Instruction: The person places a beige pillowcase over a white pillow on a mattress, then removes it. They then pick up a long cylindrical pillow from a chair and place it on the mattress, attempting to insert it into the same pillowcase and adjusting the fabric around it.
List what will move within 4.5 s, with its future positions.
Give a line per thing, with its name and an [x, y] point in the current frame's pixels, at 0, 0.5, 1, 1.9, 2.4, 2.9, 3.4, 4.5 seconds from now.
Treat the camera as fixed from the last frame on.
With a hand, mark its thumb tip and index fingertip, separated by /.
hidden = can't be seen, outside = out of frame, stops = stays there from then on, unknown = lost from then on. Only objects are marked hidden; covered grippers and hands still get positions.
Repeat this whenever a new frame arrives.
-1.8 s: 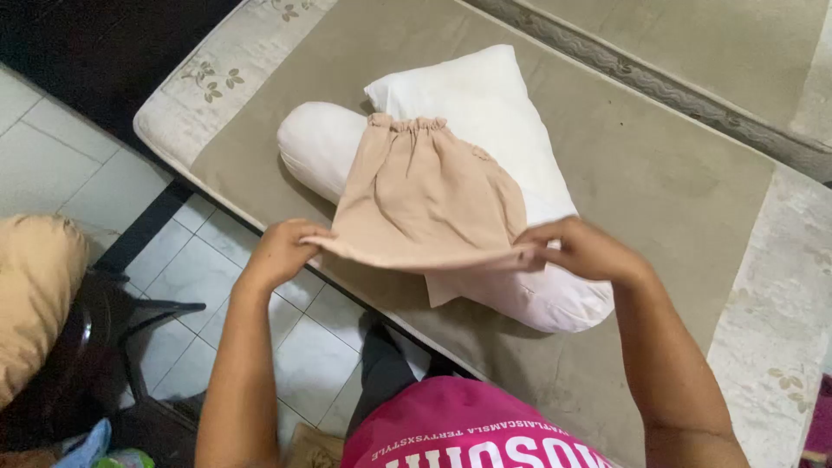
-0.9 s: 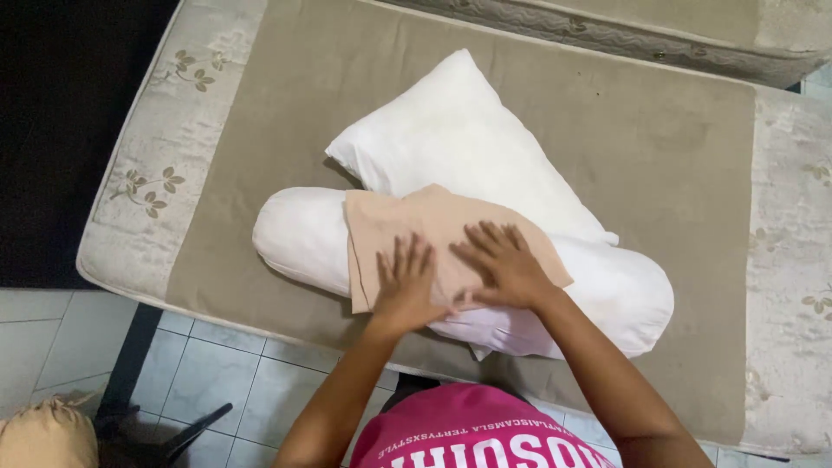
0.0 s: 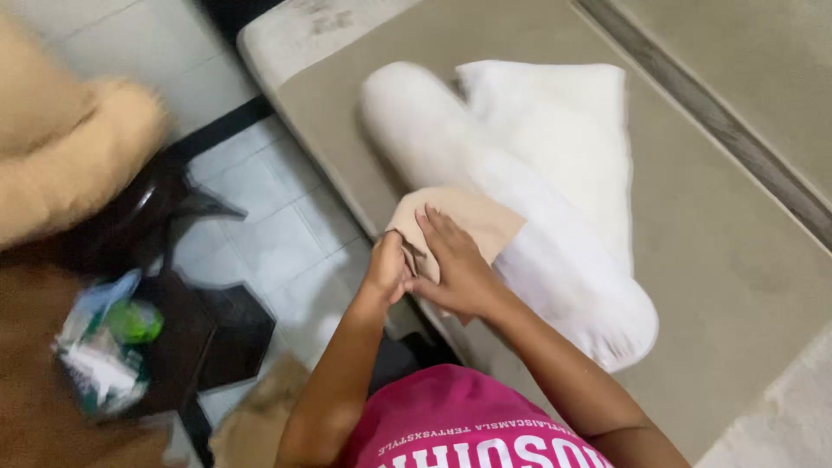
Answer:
beige drawstring bolster cover: [455, 234] [248, 384] outside [179, 409] hidden hidden hidden hidden
beige pillowcase: hidden hidden hidden outside outside outside outside [544, 99]
white rectangular pillow: hidden hidden hidden outside outside outside outside [544, 99]
left hand: [400, 237]/[412, 230] [194, 404]/[200, 386] outside [232, 204]/[244, 196] outside outside outside [488, 150]/[517, 105]
right hand: [408, 285]/[419, 211] [266, 349]/[250, 332] [156, 444]/[146, 430] [285, 176]/[279, 171] [133, 87]/[131, 87] [120, 93]/[126, 93] [120, 28]/outside [507, 146]/[534, 124]

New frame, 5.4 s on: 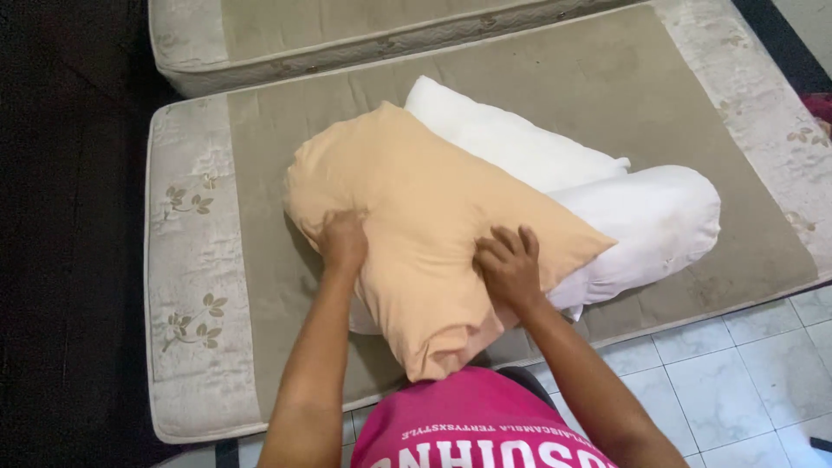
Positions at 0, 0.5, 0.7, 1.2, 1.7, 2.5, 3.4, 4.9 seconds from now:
beige pillowcase: [429, 221] [527, 248] [517, 247] [538, 193] [545, 195] [541, 197] [544, 176] [541, 174]
white rectangular pillow: [429, 221] [527, 248] [517, 247] [538, 193] [545, 195] [541, 197] [521, 220] [519, 232]
left hand: [359, 216]/[357, 221] [512, 236]/[508, 211] [392, 249]/[369, 237] [399, 303]/[403, 293] [457, 301]/[422, 269] [518, 296]/[513, 257] [506, 335]/[485, 306] [406, 249]/[407, 234]
right hand: [468, 257]/[476, 256] [626, 142]/[622, 119] [513, 215]/[513, 190] [557, 118]/[564, 123] [450, 293]/[443, 242] [526, 259]/[521, 246] [535, 228]/[530, 221] [569, 289]/[562, 290]

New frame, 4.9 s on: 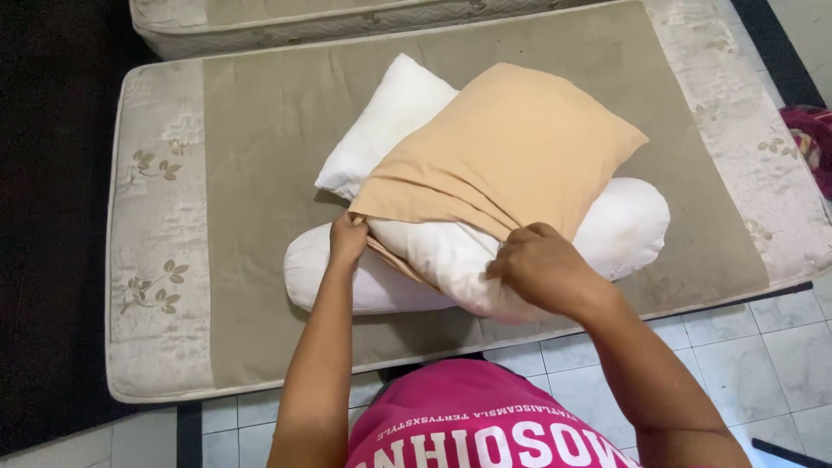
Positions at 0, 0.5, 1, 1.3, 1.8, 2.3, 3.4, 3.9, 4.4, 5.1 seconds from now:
beige pillowcase: [501, 162] [536, 167] [537, 159] [531, 178] [528, 170] [523, 161] [502, 183] [504, 176] [526, 141] [513, 230]
white rectangular pillow: [474, 221] [537, 232] [534, 224] [522, 241] [503, 245] [470, 228] [404, 254] [389, 242] [380, 204] [400, 304]
left hand: [363, 229]/[366, 213] [426, 242]/[436, 231] [418, 214]/[420, 216] [422, 200]/[426, 202] [433, 206]/[435, 186] [496, 301]/[499, 280] [405, 256]/[374, 229] [397, 280]/[367, 256] [382, 186]/[331, 130] [385, 257]/[372, 241]
right hand: [504, 280]/[499, 281] [433, 247]/[443, 233] [444, 239]/[447, 230] [477, 308]/[480, 305] [493, 282]/[489, 221] [472, 213]/[463, 197] [421, 233]/[419, 201] [426, 157]/[427, 157] [458, 123]/[449, 128] [383, 228]/[383, 193]

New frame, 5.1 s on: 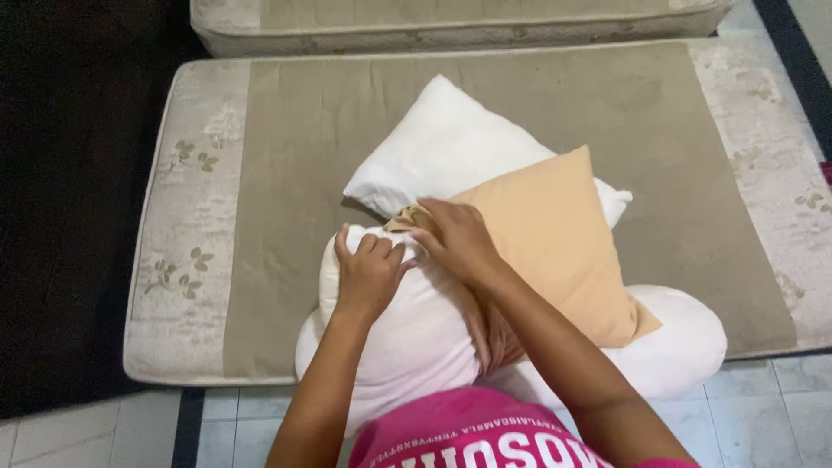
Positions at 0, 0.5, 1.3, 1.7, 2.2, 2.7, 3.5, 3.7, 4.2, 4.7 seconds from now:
beige pillowcase: [546, 254] [549, 163] [503, 211] [538, 183] [513, 245] [538, 261] [531, 155] [508, 191] [530, 202] [533, 254]
white rectangular pillow: [422, 312] [410, 231] [371, 247] [381, 257] [398, 309] [394, 326] [357, 223] [358, 248] [367, 240] [383, 269]
left hand: [414, 263]/[403, 246] [322, 247]/[318, 241] [397, 260]/[403, 246] [403, 231]/[408, 220] [434, 275]/[423, 256] [396, 266]/[388, 254] [395, 281]/[385, 284] [414, 292]/[410, 288] [408, 260]/[395, 234] [389, 286]/[370, 268]
right hand: [415, 235]/[419, 200] [578, 110]/[578, 89] [452, 264]/[442, 226] [464, 195]/[465, 195] [522, 227]/[521, 207] [431, 260]/[445, 256] [512, 240]/[528, 212] [416, 232]/[425, 194] [453, 204]/[447, 192] [534, 251]/[524, 241]

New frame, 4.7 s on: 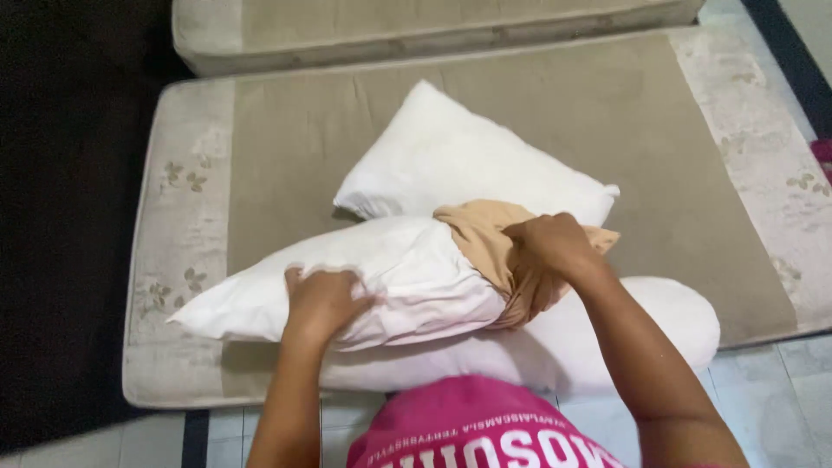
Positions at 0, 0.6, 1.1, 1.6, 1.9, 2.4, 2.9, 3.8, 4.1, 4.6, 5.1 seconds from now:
beige pillowcase: [520, 254] [542, 280] [560, 225] [594, 203] [738, 155] [441, 177] [317, 306] [168, 337] [209, 284] [239, 266] [234, 265]
white rectangular pillow: [370, 283] [368, 296] [305, 234] [325, 239] [451, 173] [410, 153] stops
white cylindrical bolster: [514, 344] [514, 344] [514, 344] [514, 344] [514, 344] [514, 344] [517, 322] [408, 200] [426, 243] [393, 313] [421, 299]
left hand: [378, 301]/[358, 283] [410, 253]/[410, 247] [241, 245]/[245, 253] [315, 168]/[326, 162] [460, 210]/[462, 173] [422, 263]/[410, 246] [374, 329]/[354, 310] [201, 337]/[199, 355] [281, 322]/[256, 297] [296, 298]/[286, 266] [284, 310]/[272, 278]
right hand: [521, 250]/[510, 242] [516, 217]/[511, 217] [646, 221]/[644, 210] [673, 160]/[670, 140] [814, 142]/[809, 115] [447, 290]/[424, 251] [473, 290]/[476, 291] [200, 251]/[215, 251] [313, 201]/[321, 207] [416, 315]/[429, 289] [394, 248]/[397, 253]

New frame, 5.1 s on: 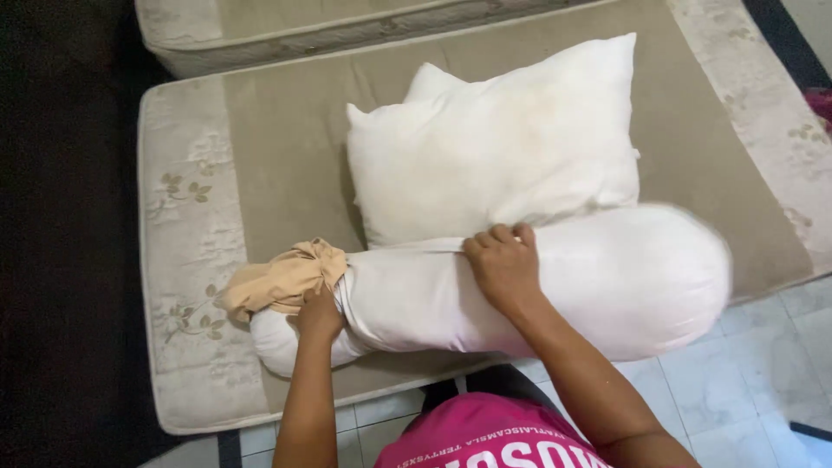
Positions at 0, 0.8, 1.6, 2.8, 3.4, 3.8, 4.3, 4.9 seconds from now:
beige pillowcase: [286, 279] [251, 323] outside outside [578, 380] [624, 385] [635, 376] [639, 388]
white cylindrical bolster: [487, 292] [301, 187] [284, 190] stops
left hand: [343, 318]/[324, 287] [304, 323]/[306, 326] outside outside [571, 394]/[550, 384] [569, 381]/[580, 373] [628, 364]/[551, 377] [575, 383]/[581, 376]
right hand: [469, 248]/[472, 252] [361, 274]/[354, 257] outside outside [579, 354]/[557, 373] [614, 369]/[572, 361] [599, 346]/[591, 347] [649, 387]/[590, 372]

